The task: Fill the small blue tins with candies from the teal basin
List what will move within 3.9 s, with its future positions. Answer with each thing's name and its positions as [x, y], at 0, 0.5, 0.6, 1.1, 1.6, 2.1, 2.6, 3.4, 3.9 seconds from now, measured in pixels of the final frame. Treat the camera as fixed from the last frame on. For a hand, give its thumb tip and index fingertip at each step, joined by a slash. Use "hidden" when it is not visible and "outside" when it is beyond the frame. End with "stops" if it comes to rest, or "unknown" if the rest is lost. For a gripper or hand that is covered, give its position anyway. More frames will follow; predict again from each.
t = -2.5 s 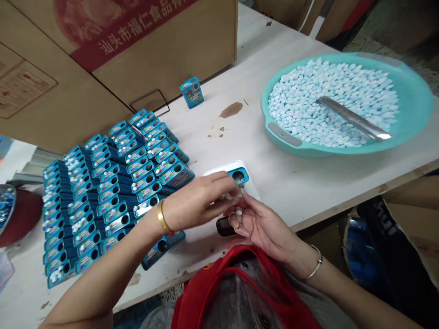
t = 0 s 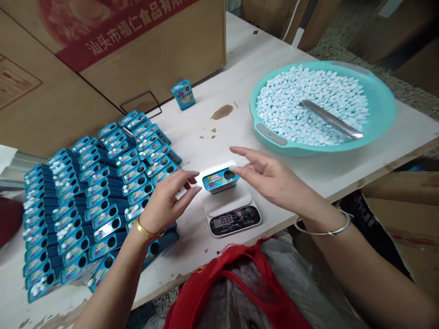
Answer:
small blue candy tin: [221, 180] [221, 180] [221, 180] [210, 157] [181, 99] [185, 100] stops
small blue candy tin: [166, 174] [166, 174] [166, 174] [166, 174] [166, 174] [169, 178] [229, 182] [224, 184] [224, 184]
few pale candies: hidden hidden [286, 195] hidden hidden hidden hidden [269, 188] [240, 178]
left hand: [200, 188]/[201, 177] [204, 185]/[206, 177] [207, 185]/[208, 175] [208, 158]/[209, 148] [182, 99]/[180, 93] [172, 184]/[168, 184] [227, 186]/[228, 183] [165, 212]/[162, 206] [164, 222]/[163, 214]
right hand: [234, 167]/[229, 149] [277, 179]/[275, 186] [278, 179]/[275, 187] [267, 182]/[266, 191] unknown

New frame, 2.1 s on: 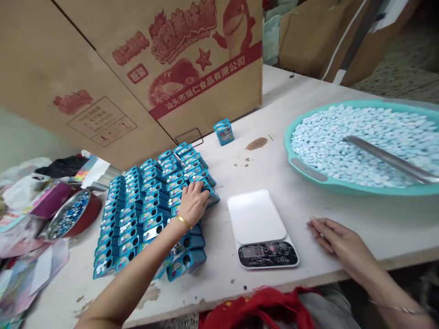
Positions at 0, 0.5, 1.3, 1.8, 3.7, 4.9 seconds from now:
small blue candy tin: [208, 196] [264, 209] [258, 209] [258, 209] [227, 136] [230, 138]
few pale candies: hidden hidden [310, 223] [274, 206] hidden hidden
left hand: [209, 201]/[206, 201] [261, 212]/[262, 209] [205, 224]/[202, 219] [203, 233]/[202, 226] [225, 144]/[222, 138] [248, 206]/[240, 199]
right hand: [310, 221]/[310, 230] [317, 226]/[312, 221] [303, 221]/[306, 220] [268, 208]/[262, 207] unknown

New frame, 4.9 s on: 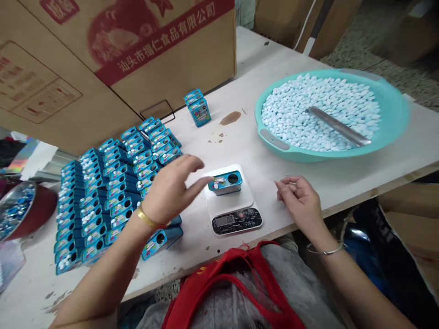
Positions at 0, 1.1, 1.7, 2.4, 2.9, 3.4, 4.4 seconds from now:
handful of pale candies: hidden [306, 134] [318, 128] [239, 174] [245, 167] [243, 172] hidden
left hand: [213, 178]/[206, 173] [215, 211]/[214, 181] [233, 194]/[233, 164] [223, 195]/[220, 181] [217, 199]/[212, 176] [195, 198]/[194, 184] [198, 197]/[197, 184]
right hand: [276, 182]/[279, 183] [298, 139]/[299, 133] [305, 127]/[308, 126] [231, 180]/[226, 182] [238, 166]/[235, 166] [231, 176]/[230, 177] [231, 172]/[222, 166]

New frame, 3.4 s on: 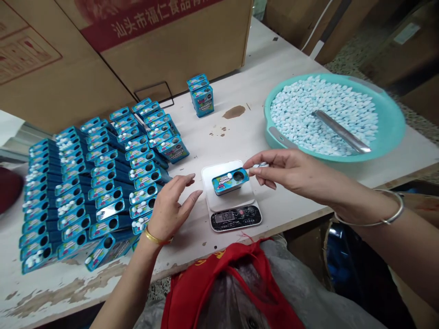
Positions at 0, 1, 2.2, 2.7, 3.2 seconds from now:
small blue candy tin: [230, 181] [230, 181] [233, 176] [203, 106] [202, 108]
handful of pale candies: [259, 167] hidden [270, 199] [269, 201] [262, 206]
left hand: [200, 192]/[198, 177] [203, 191]/[201, 177] [233, 192]/[232, 168] [203, 110]/[201, 100] [179, 144]/[172, 141]
right hand: [247, 170]/[242, 172] [246, 166]/[233, 160] [265, 188]/[259, 194] [266, 185]/[258, 192] [258, 192]/[252, 195]

